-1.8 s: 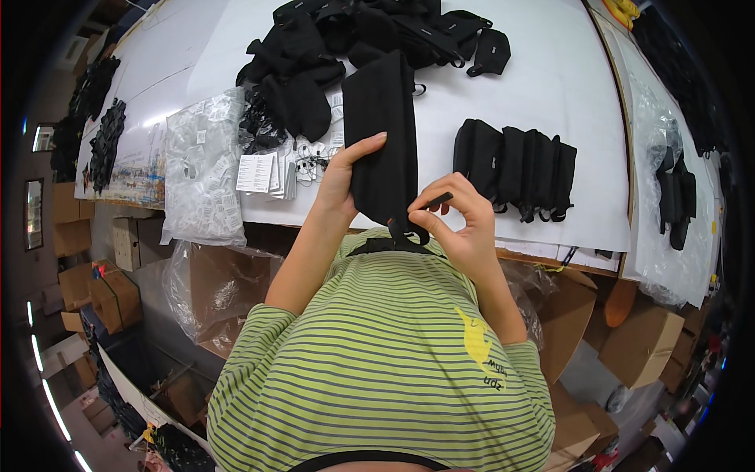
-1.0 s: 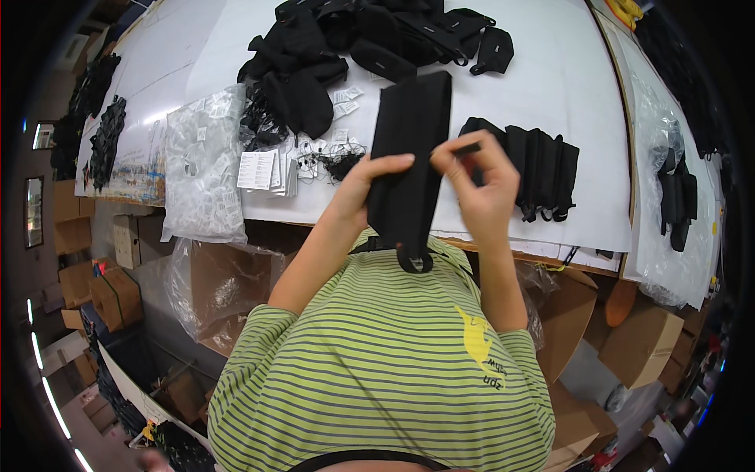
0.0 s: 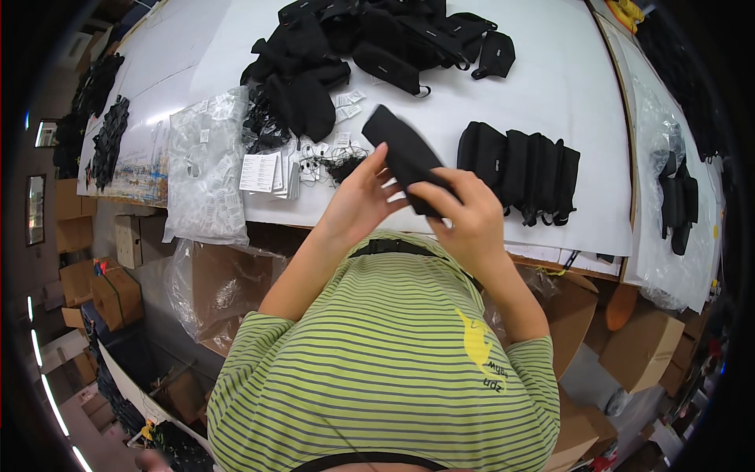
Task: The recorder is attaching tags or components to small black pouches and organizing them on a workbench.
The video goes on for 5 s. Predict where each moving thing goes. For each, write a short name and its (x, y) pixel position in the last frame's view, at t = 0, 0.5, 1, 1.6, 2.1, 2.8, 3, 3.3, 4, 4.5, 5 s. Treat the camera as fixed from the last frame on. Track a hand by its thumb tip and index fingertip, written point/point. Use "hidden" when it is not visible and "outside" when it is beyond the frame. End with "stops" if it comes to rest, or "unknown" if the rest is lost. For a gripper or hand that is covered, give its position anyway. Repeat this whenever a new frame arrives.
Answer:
black zippered pouch: (407, 156) (423, 220) (478, 202) (571, 184) stops
black and white folded hang tag: hidden hidden hidden hidden hidden hidden hidden (260, 171) (259, 172) (363, 234) (361, 234)
thin black tag string: hidden hidden hidden hidden (317, 174) (369, 190) (390, 180) (398, 192) (401, 208) (425, 199) (408, 202)
left hand: (381, 150)/(401, 153) (392, 218)/(404, 193) (407, 204)/(411, 163) (324, 190)/(317, 173) (320, 173)/(318, 172) (378, 173)/(374, 175) (360, 181)/(357, 183) (393, 192)/(385, 192) (273, 170)/(259, 163) (362, 224)/(363, 217) (369, 230)/(372, 220)
right hand: (435, 209)/(421, 186) (470, 222)/(466, 203) (524, 219)/(521, 207) (578, 210)/(571, 215) (596, 209)/(598, 203) (384, 177)/(387, 185) (412, 183)/(419, 195) (403, 186)/(395, 178) (409, 203)/(409, 210) (427, 197)/(425, 202) (411, 204)/(409, 209)

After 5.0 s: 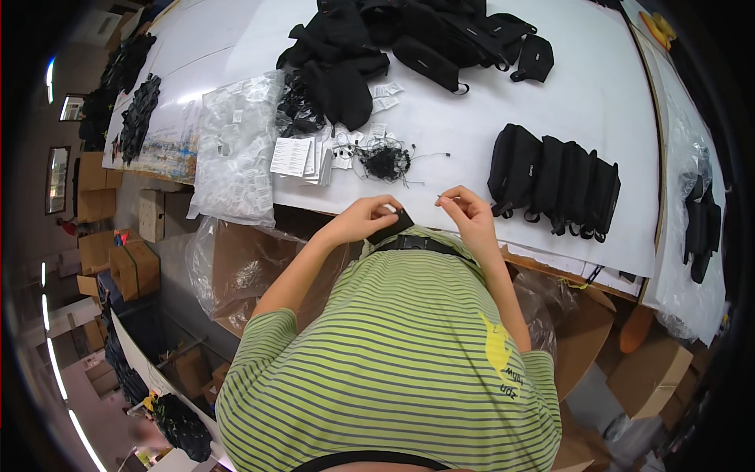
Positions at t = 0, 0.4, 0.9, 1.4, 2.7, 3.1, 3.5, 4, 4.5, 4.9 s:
black zippered pouch: (426, 64) (426, 64) (426, 64) (426, 64) (453, 127) (436, 152) (453, 155) (453, 155) (453, 155) (454, 227)
black and white folded hang tag: (390, 225) (417, 221) (438, 213) (436, 212) (474, 175) (449, 204) (472, 172) (486, 169) (486, 168) (510, 155)
thin black tag string: (440, 198) (428, 201) (436, 197) (434, 194) (454, 168) (435, 191) (445, 181) (466, 194) (460, 197) (502, 192)
left hand: (397, 223)/(402, 213) (417, 211)/(420, 199) (425, 206)/(431, 192) (428, 194)/(428, 194) (442, 160)/(445, 158) (427, 190)/(427, 183) (421, 171)/(420, 172) (459, 199)/(457, 197) (464, 208)/(457, 190) (450, 217)/(459, 211)
right hand: (443, 200)/(440, 205) (429, 208)/(434, 208) (440, 198)/(438, 201) (438, 197)/(435, 201) (456, 182)/(458, 181) (437, 200)/(438, 191) (478, 188)/(479, 185) (472, 188)/(472, 183) (469, 202)/(471, 194) (525, 177)/(512, 157)

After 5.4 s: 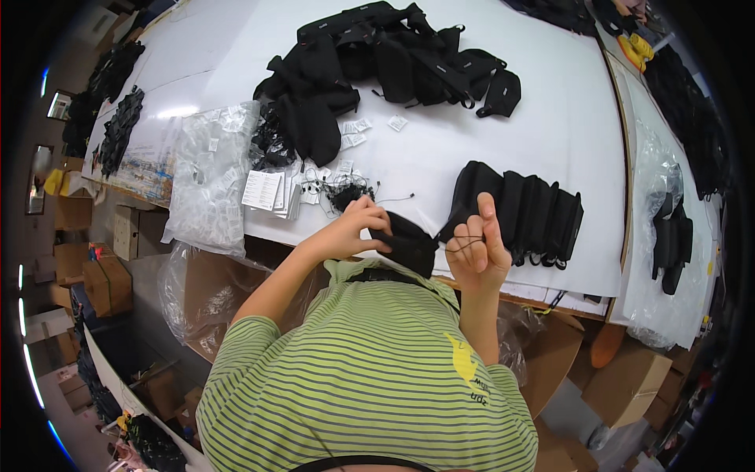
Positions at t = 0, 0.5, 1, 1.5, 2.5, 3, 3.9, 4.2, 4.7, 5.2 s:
black zippered pouch: (405, 242) (393, 244) (394, 245) (391, 299) (384, 249) (400, 259) (404, 236) (404, 227) (405, 227) (389, 195)
black and white folded hang tag: (451, 227) (452, 225) (451, 230) (419, 268) (525, 219) (495, 192) hidden hidden hidden hidden
small white desiccant packet: hidden hidden hidden hidden hidden hidden hidden (338, 158) (356, 153) hidden
left hand: (384, 251)/(387, 237) (378, 257)/(378, 243) (381, 248)/(381, 238) (379, 297)/(385, 285) (368, 251)/(360, 239) (384, 268)/(378, 253) (361, 166)/(356, 161) (343, 166)/(340, 157) (359, 164)/(353, 156) (366, 193)/(376, 175)
right hand: (495, 222)/(488, 214) (501, 223)/(497, 220) (500, 227)/(497, 226) (462, 245)/(444, 217) (518, 218)/(513, 219) (504, 187)/(490, 204) (425, 261)/(430, 248) (427, 257)/(429, 246) (426, 257)/(427, 250) (416, 236)/(415, 223)

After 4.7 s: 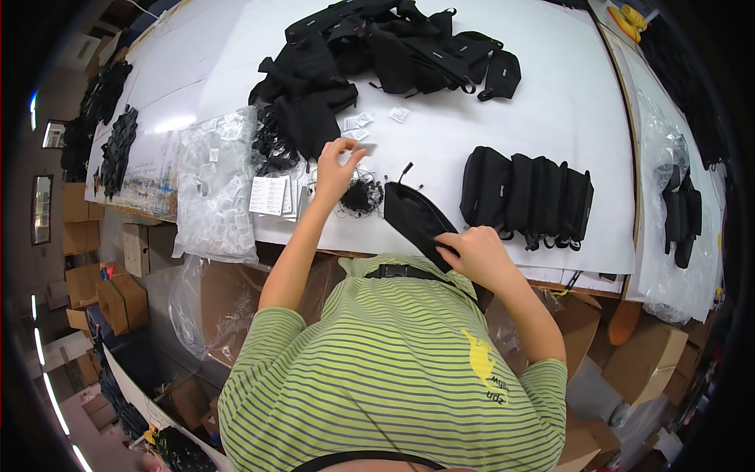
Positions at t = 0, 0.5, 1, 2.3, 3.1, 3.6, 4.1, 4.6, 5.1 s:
black zippered pouch: (419, 224) (401, 191) (416, 218) (418, 202) (439, 238) (590, 208) (596, 212) stops
thin black tag string: hidden hidden hidden hidden hidden hidden (310, 169) (379, 220) (448, 204)
left hand: (365, 160)/(358, 153) (376, 191)/(383, 171) (419, 207)/(418, 197) (377, 187)/(392, 186) (402, 214)/(408, 209) (326, 194)/(319, 181) (324, 179)/(322, 179) (390, 215)/(385, 215) (320, 185)/(296, 170)
right hand: (441, 251)/(442, 243) (431, 232)/(429, 219) (448, 173)/(441, 163) (431, 226)/(426, 201) (479, 234)/(475, 221) (585, 243)/(592, 221) (562, 213)/(566, 202) (399, 192)/(386, 201) (475, 184)/(463, 196)

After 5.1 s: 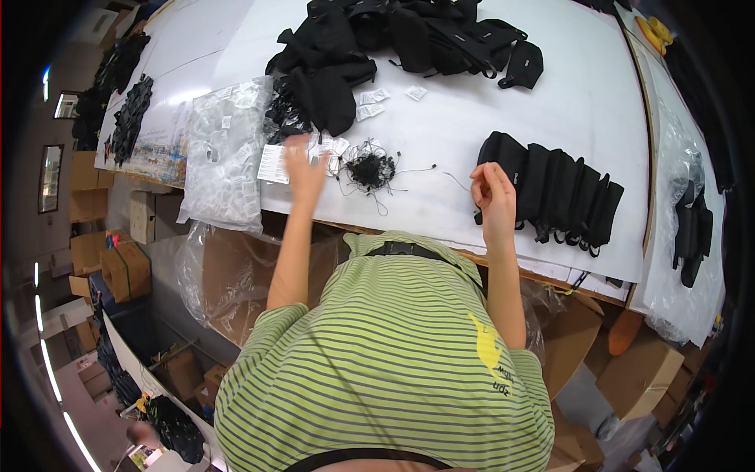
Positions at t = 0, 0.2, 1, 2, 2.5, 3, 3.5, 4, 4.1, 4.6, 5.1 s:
black zippered pouch: (355, 72) (355, 72) (355, 72) (355, 72) (355, 72) (352, 67) (390, 79) (426, 152) (421, 160) stops
black and white folded hang tag: (275, 164) (280, 158) (390, 186) (410, 210) (419, 186) (439, 127) (451, 141) (442, 190) (443, 187) (415, 199) (410, 216)
thin black tag string: (460, 183) (465, 185) (414, 176) (430, 194) (429, 173) (446, 148) (453, 149) (428, 175) (427, 175) (433, 182) (432, 191)
left hand: (332, 157)/(309, 140) (297, 164)/(260, 146) (396, 188)/(392, 178) (413, 198)/(413, 198) (425, 169)/(425, 176) (370, 75)/(361, 79) (410, 101)/(411, 108) (418, 172)/(418, 171) (413, 164)/(413, 164) (433, 177)/(433, 175) (427, 190)/(425, 191)
right hand: (490, 165)/(476, 177) (470, 182)/(459, 194) (417, 189)/(425, 194) (436, 196)/(438, 196) (430, 176)/(434, 173) (443, 144)/(442, 149) (453, 154)/(450, 157) (437, 184)/(438, 183) (449, 188)/(451, 185) (424, 202)/(429, 195) (423, 201)/(423, 201)

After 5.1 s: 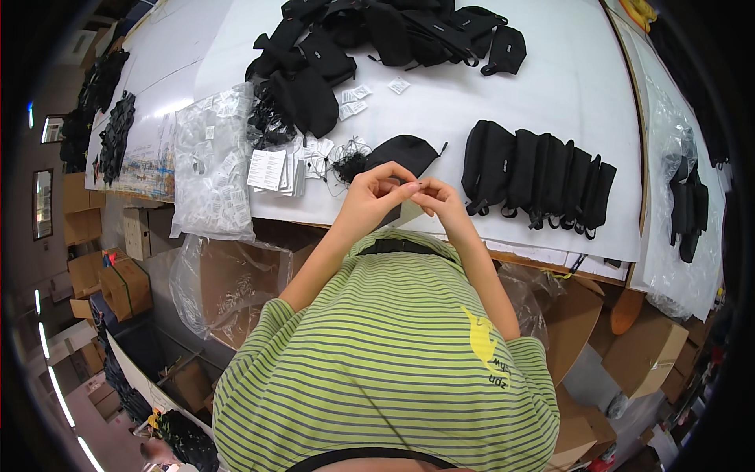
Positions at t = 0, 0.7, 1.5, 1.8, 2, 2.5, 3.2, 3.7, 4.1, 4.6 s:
black zippered pouch: (402, 156) (402, 156) (402, 156) (420, 161) (422, 197) (430, 203) (417, 182) (393, 181) (438, 222) (431, 214)
black and white folded hang tag: (399, 214) (428, 206) (430, 217) (441, 219) (463, 237) (448, 226) (446, 219) (511, 192) (524, 170) (454, 177)
thin black tag string: (420, 186) (423, 188) (427, 196) (447, 199) (468, 213) (470, 218) (462, 194) (456, 179) hidden hidden
left hand: (414, 186)/(412, 186) (415, 191)/(411, 193) (424, 196)/(418, 193) (420, 185)/(443, 184) (416, 182)/(429, 180) (419, 210)/(420, 197) (410, 189)/(407, 182) (380, 189)/(372, 180) (418, 233)/(414, 219) (409, 223)/(409, 207)
right hand: (411, 196)/(412, 196) (430, 186)/(426, 186) (429, 195)/(426, 195) (454, 199)/(450, 199) (477, 213)/(475, 213) (481, 218)/(473, 220) (455, 207)/(457, 192) (511, 199)/(513, 193) (532, 163)/(516, 165) (464, 178)/(463, 185)

